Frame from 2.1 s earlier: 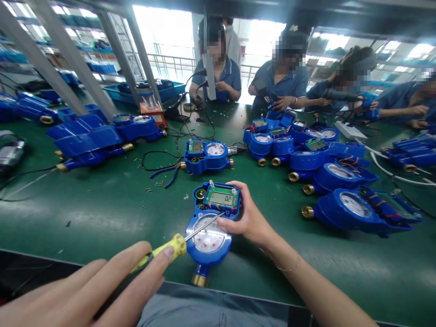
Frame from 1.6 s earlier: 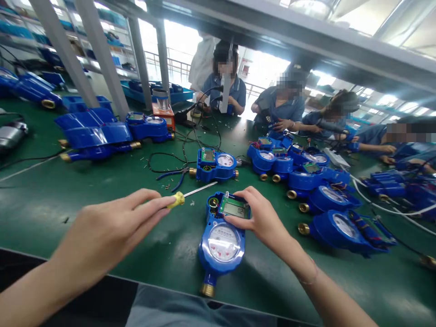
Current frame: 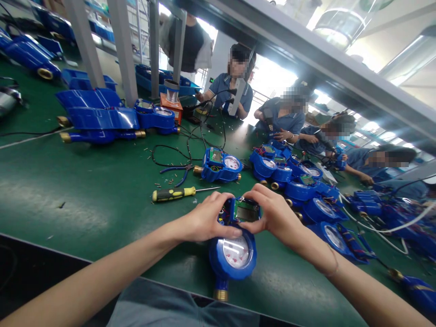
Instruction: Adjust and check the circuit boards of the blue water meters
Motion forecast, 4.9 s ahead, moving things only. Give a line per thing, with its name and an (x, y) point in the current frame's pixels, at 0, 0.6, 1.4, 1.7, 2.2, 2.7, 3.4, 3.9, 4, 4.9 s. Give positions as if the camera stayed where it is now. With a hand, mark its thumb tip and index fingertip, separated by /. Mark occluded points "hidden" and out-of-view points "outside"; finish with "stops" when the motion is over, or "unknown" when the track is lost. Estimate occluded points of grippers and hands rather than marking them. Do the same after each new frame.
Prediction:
blue water meter: (233, 242) (237, 243) (240, 244) (235, 242) (244, 249) (253, 256) (254, 261) (251, 257) (252, 259) (252, 254)
LCD circuit board in blue holder: (246, 212) (246, 214) (246, 214) (241, 213) (249, 215) (254, 225) (256, 232) (256, 236) (259, 239) (255, 235)
left hand: (241, 235)/(237, 199) (246, 236)/(239, 200) (242, 233)/(239, 206) (238, 226)/(240, 202) (265, 226)/(255, 199) (260, 233)/(261, 215) (261, 236)/(263, 218) (265, 238)/(259, 223) (269, 240)/(264, 228) (257, 243)/(265, 215)
right hand: (241, 221)/(242, 203) (246, 230)/(245, 204) (245, 227)/(248, 205) (249, 232)/(252, 198) (248, 234)/(261, 213) (252, 249)/(269, 226) (249, 251)/(265, 226) (237, 257)/(259, 228) (236, 257)/(257, 230) (244, 265)/(257, 222)

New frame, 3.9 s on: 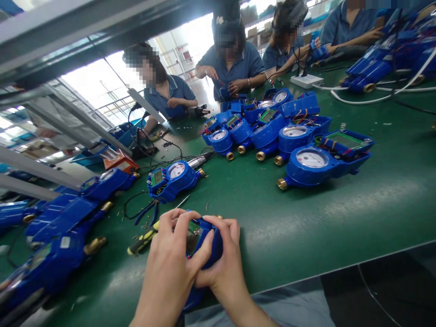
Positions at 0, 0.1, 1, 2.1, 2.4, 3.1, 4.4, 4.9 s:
blue water meter: (199, 259) (198, 261) (193, 259) (188, 253) (187, 255) (186, 251) (183, 252) (180, 253)
LCD circuit board in blue holder: (193, 236) (191, 240) (188, 238) (184, 244) (184, 243) (189, 219) (188, 223) (182, 226)
left hand: (206, 230)/(200, 217) (207, 231)/(202, 220) (201, 241)/(195, 208) (198, 253)/(184, 217) (197, 249)/(186, 216) (190, 224)/(192, 199) (191, 236)/(192, 203) (191, 238)/(190, 205)
right hand: (194, 265)/(205, 220) (194, 265)/(206, 223) (195, 272)/(193, 220) (204, 281)/(190, 228) (202, 280)/(192, 229) (190, 256)/(198, 223) (197, 265)/(200, 221) (200, 268)/(199, 224)

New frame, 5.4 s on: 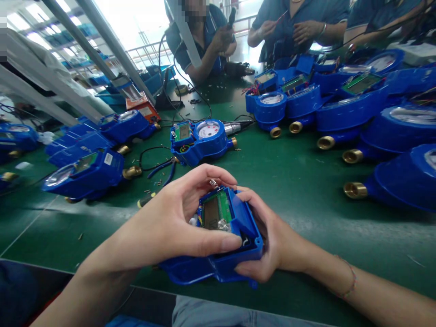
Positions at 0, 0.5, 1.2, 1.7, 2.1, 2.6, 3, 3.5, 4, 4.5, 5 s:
blue water meter: (213, 250) (226, 253) (227, 255) (222, 254) (215, 250) (223, 253) (225, 252) (226, 253) (220, 260) (218, 261) (217, 268)
LCD circuit board in blue holder: (221, 214) (225, 223) (226, 227) (222, 213) (227, 203) (224, 208) (217, 205) (221, 209) (225, 220) (224, 223) (224, 230)
left hand: (237, 241)/(236, 185) (245, 250)/(254, 194) (234, 237)/(246, 200) (243, 227)/(228, 184) (230, 214)/(227, 176) (215, 217)/(220, 169) (205, 216)/(215, 164) (210, 223)/(219, 165) (211, 258)/(217, 171) (207, 270)/(215, 173) (207, 284)/(215, 178)
right hand: (235, 281)/(231, 208) (236, 284)/(235, 204) (238, 286)/(234, 204) (239, 283)/(232, 196) (237, 285)/(231, 192) (226, 302)/(235, 196) (226, 302)/(237, 195) (227, 306)/(236, 202) (231, 322)/(230, 235) (232, 325)/(220, 237) outside/(221, 242)

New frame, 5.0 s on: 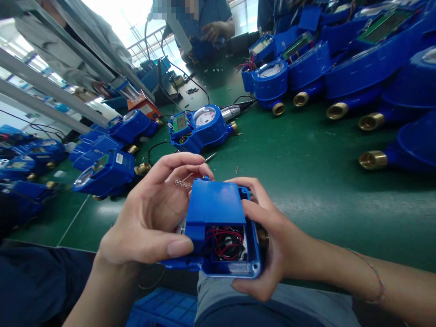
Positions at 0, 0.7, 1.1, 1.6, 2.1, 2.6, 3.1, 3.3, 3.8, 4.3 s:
blue water meter: (215, 243) (208, 246) (204, 243) (215, 224) (225, 228) (207, 221) (196, 213) (206, 204) (208, 196) (204, 201)
LCD circuit board in blue holder: (213, 207) (205, 212) (212, 216) (213, 187) (235, 194) (193, 197) (206, 178) (219, 167) (223, 166) (208, 178)
left hand: (195, 254)/(203, 160) (194, 260)/(199, 165) (174, 295)/(180, 193) (234, 242)/(194, 212) (234, 254)/(209, 225) (236, 245)/(233, 228) (196, 210)/(182, 181) (206, 208)/(190, 173) (205, 198)/(195, 171) (213, 210)/(210, 197)
right hand: (238, 294)/(222, 222) (237, 295)/(223, 219) (238, 296)/(216, 216) (245, 202)/(238, 161) (246, 193)/(250, 166) (192, 228)/(179, 163) (200, 201)/(211, 151) (205, 189)/(231, 142) (206, 180)/(236, 140) (194, 200)/(221, 153)

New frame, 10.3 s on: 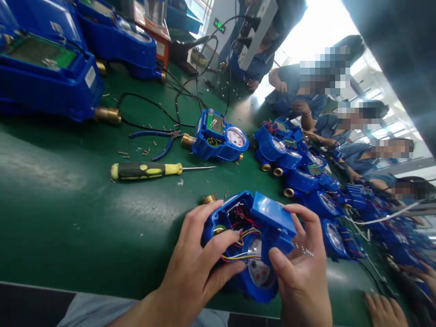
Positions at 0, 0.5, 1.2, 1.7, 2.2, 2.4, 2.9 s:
blue water meter: (244, 248) (236, 241) (236, 237) (237, 237) (237, 236) (237, 237) (241, 240)
left hand: (232, 252)/(239, 236) (234, 251)/(237, 233) (234, 250)/(226, 214) (235, 251)/(222, 209) stops

